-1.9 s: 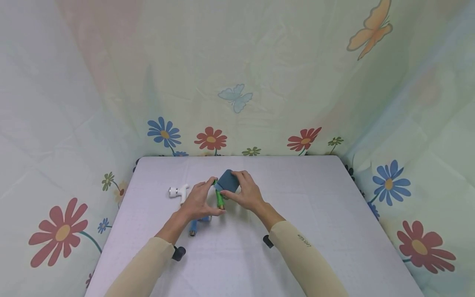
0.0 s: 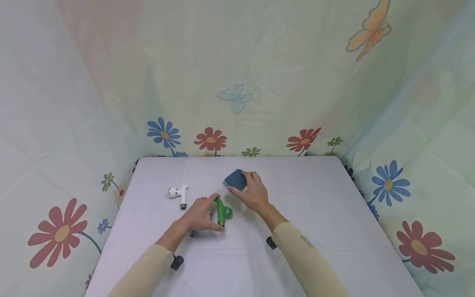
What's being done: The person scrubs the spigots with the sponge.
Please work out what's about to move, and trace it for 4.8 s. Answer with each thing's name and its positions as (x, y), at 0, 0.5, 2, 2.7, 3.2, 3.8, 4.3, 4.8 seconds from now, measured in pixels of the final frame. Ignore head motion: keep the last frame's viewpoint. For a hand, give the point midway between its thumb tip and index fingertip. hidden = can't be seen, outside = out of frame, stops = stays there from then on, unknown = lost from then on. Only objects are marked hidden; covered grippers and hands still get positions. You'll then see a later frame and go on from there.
left hand: (233, 211) (233, 212) (227, 217) (225, 218) stops

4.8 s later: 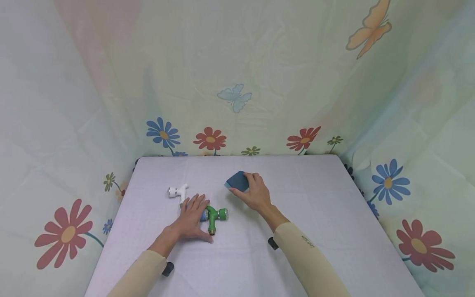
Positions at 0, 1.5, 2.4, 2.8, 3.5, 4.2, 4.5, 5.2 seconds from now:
white spigot: (180, 193) (180, 193) (180, 193) (180, 193) (187, 187) (201, 189) (205, 190) (213, 191)
left hand: (222, 219) (188, 197) (187, 198) (188, 197) (195, 191) (210, 194) (213, 194) (222, 195)

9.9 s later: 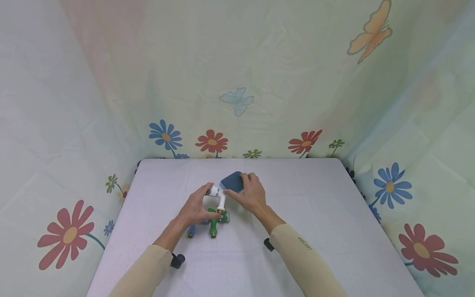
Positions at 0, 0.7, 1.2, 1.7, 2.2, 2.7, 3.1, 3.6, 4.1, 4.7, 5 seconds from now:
blue sponge: (232, 182) (225, 189) (225, 188) (224, 188) (224, 187) (226, 184) (228, 182) (232, 181) (235, 179) (233, 184) (233, 185)
white spigot: (219, 195) (211, 189) (211, 189) (212, 189) (212, 189) (215, 193) (217, 194) (221, 194) (221, 193) (214, 186) (216, 187)
left hand: (229, 199) (226, 195) (227, 195) (228, 196) (230, 197) (233, 199) (234, 200) (233, 201) (231, 199) (222, 189) (227, 192)
right hand: (243, 183) (234, 191) (234, 190) (234, 191) (234, 189) (235, 185) (238, 184) (242, 182) (246, 179) (243, 184) (242, 185)

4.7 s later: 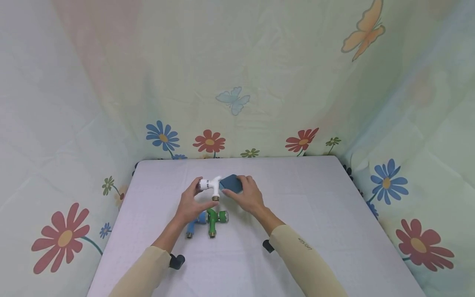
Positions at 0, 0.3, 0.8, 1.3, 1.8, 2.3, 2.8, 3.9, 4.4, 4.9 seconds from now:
white spigot: (212, 186) (214, 187) (215, 190) (214, 192) (214, 194) (216, 200) (216, 194) (219, 198) (220, 197) (220, 195)
left hand: (220, 189) (225, 191) (228, 196) (227, 192) stops

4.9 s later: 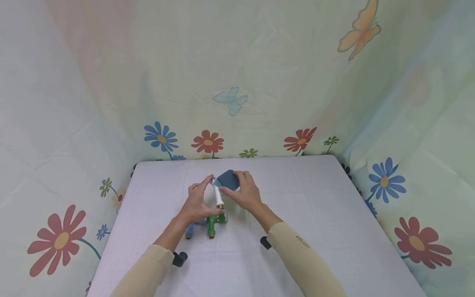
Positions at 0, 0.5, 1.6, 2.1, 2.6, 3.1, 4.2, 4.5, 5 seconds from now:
white spigot: (218, 195) (218, 193) (212, 186) (213, 187) (217, 196) stops

